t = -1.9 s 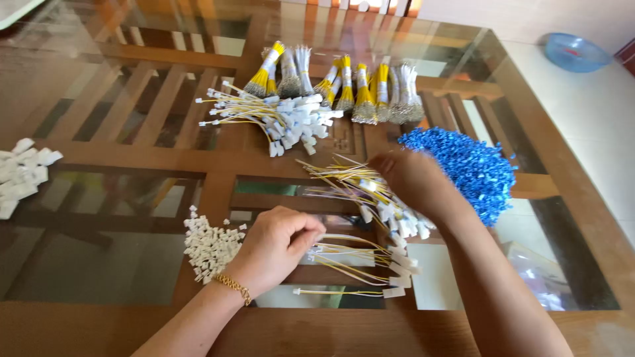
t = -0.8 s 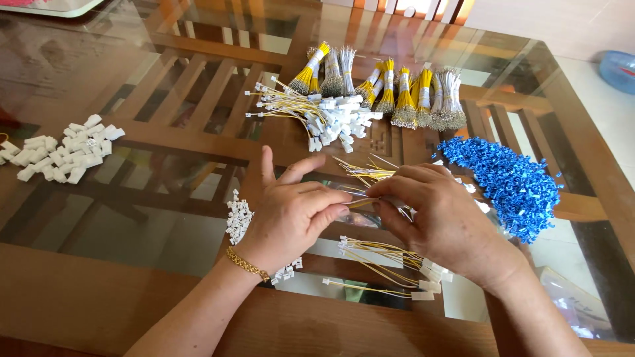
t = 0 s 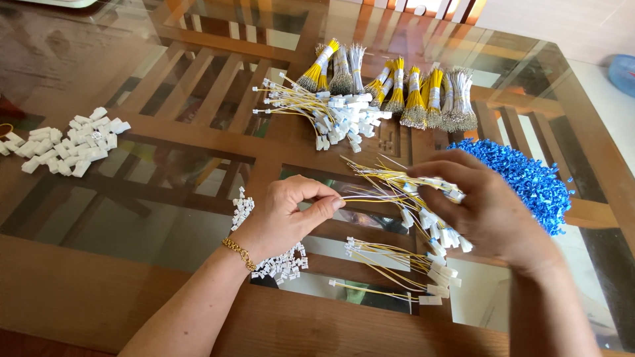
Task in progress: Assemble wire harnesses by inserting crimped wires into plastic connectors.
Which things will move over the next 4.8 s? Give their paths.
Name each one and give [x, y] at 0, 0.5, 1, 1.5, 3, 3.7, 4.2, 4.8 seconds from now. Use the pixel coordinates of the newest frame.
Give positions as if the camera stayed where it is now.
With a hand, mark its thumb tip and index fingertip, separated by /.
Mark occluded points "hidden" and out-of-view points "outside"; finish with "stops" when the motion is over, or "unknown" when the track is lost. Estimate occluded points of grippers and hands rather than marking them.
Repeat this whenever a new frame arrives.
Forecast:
yellow and white wire pair with plug: [395, 201] [351, 197] [350, 199] [349, 191] [348, 194] [349, 194] [350, 195] [351, 188]
small white connector housing: hidden hidden hidden hidden [305, 175] [340, 193] [343, 194] [345, 188]
left hand: [337, 206]/[338, 203] [336, 203]/[344, 202] [332, 200]/[336, 200] [330, 194]/[337, 189] [304, 179]/[302, 173] [335, 181]/[340, 186] [334, 182]/[340, 184] [338, 186]/[343, 188]
right hand: [420, 197]/[408, 177] [356, 209]/[353, 210] [355, 206]/[352, 209] [353, 201]/[353, 201] [350, 199]/[347, 202] [353, 205]/[353, 209] [355, 204]/[354, 211] [353, 202]/[351, 205]

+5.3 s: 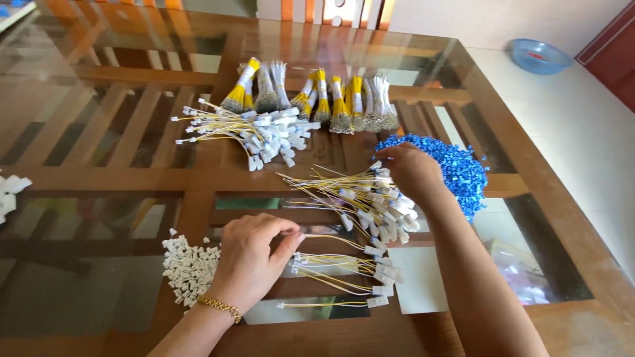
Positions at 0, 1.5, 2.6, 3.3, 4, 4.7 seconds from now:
yellow and white wire pair with plug: [339, 238] [321, 255] stops
yellow and white wire pair with plug: hidden [327, 222] [312, 201] [279, 208] [276, 212] [275, 215]
small white connector housing: [301, 235] [282, 261] stops
left hand: [301, 238]/[298, 234] [299, 218]/[295, 219] [263, 213]/[268, 207] [273, 217]/[275, 207] [265, 210]/[268, 212] [163, 233]/[169, 225]
right hand: [387, 161]/[378, 156] [323, 205]/[317, 197] [334, 184]/[325, 166] [284, 210]/[284, 217] [280, 224]/[282, 222] [284, 222]/[282, 223]

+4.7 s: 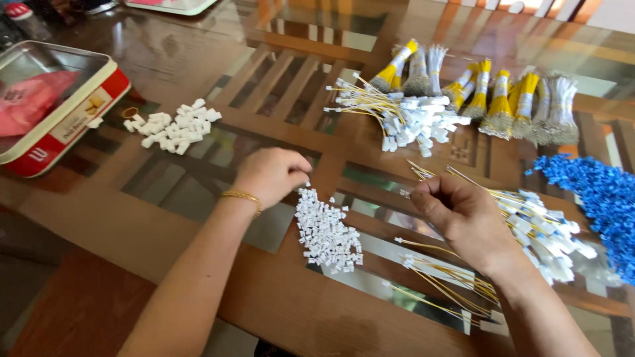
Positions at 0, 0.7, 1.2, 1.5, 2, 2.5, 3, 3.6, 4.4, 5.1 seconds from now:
yellow and white wire pair with plug: [410, 194] [411, 194] [419, 197] [426, 200] [423, 198] [422, 197] [416, 198] [459, 236] [442, 245] hidden
yellow and white wire pair with plug: hidden hidden hidden hidden hidden hidden hidden hidden [445, 203] [466, 202]
small white connector housing: hidden [311, 186] [407, 181] [414, 191] [414, 193] [415, 196] [411, 198] [415, 227] hidden hidden
left hand: [302, 179]/[306, 174] [306, 178]/[308, 184] [399, 186]/[410, 172] [412, 195]/[417, 181] [411, 196]/[414, 184] [412, 198]/[415, 187] [410, 197]/[412, 189] [412, 229]/[420, 226] [409, 254]/[410, 249] [444, 211]/[447, 206]
right hand: [417, 203]/[414, 204] [416, 204]/[414, 203] [423, 201]/[419, 205] [430, 196]/[425, 204] [430, 199]/[424, 205] [425, 202]/[420, 208] [419, 201]/[417, 207] [532, 179]/[519, 173] [462, 220]/[475, 217] [472, 215]/[484, 208]

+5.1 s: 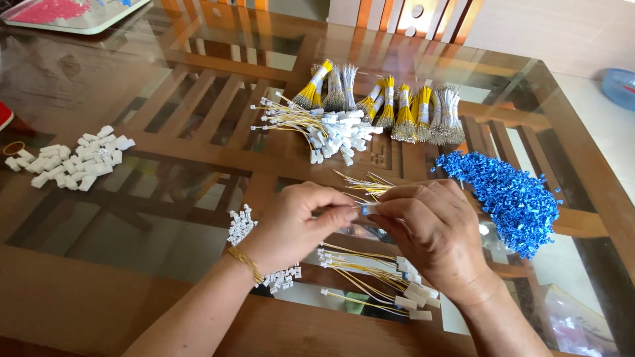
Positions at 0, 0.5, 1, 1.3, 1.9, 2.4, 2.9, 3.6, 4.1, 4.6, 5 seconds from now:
yellow and white wire pair with plug: [369, 205] [377, 213] [330, 196] [330, 196] [329, 197] [329, 195] [323, 196] [326, 201] stops
left hand: [353, 216]/[356, 211] [323, 200]/[327, 195] [320, 202]/[322, 195] [322, 200]/[323, 189] [315, 194]/[318, 194] [316, 193]/[320, 198] [314, 195]/[318, 197] [233, 207]/[236, 212] [237, 208]/[248, 207] [259, 217]/[261, 222] [272, 203]/[273, 204]
right hand: [376, 216]/[382, 209] [374, 206]/[376, 181] [328, 200]/[329, 206] [333, 197]/[333, 205] [330, 207]/[330, 205] [332, 199]/[333, 202] [328, 211]/[330, 207] [331, 207]/[331, 214] [328, 205]/[326, 212] stops

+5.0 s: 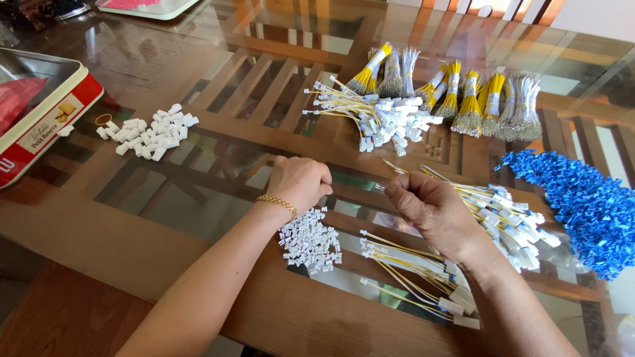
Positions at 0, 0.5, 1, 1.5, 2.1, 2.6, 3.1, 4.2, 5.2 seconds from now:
yellow and white wire pair with plug: [384, 188] [392, 184] [396, 184] [395, 183] [395, 191] [395, 191] [394, 189] [395, 188] [413, 248]
small white connector housing: [328, 188] [381, 176] [387, 184] [382, 179] [385, 187] [387, 189] [386, 185] [392, 187] hidden
left hand: [327, 187]/[327, 188] [376, 181]/[381, 170] [381, 186]/[388, 174] [377, 178]/[388, 172] [377, 180]/[389, 177] [380, 185]/[389, 181] [378, 182]/[388, 176] [383, 185]/[391, 179] [384, 217]/[393, 210]
right hand: [386, 196]/[384, 202] [397, 188]/[395, 197] [406, 189]/[401, 196] [404, 192]/[399, 197] [401, 197]/[400, 202] [402, 197]/[400, 202] [396, 200]/[400, 200] [394, 198]/[394, 202] [514, 211]/[510, 197]

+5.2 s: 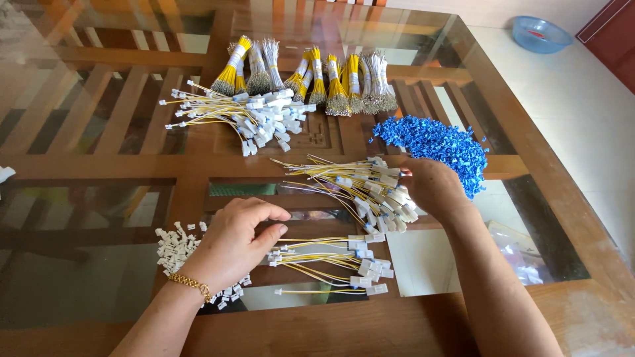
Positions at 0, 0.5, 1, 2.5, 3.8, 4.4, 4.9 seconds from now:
yellow and white wire pair with plug: [397, 175] [357, 161] [324, 202] [283, 201] [290, 198] [283, 199] [283, 200]
small white connector housing: hidden hidden hidden hidden hidden [221, 241] [261, 202]
left hand: [280, 229]/[288, 219] [328, 206]/[308, 149] [269, 218]/[275, 222] [268, 201]/[274, 198] [197, 210]/[202, 200] [224, 237]/[221, 238] [252, 208]/[254, 195]
right hand: [402, 182]/[396, 169] [392, 174]/[391, 164] [380, 201]/[376, 189] [288, 206]/[287, 214] [294, 195]/[293, 203] [291, 203]/[290, 209] [290, 206]/[287, 212]

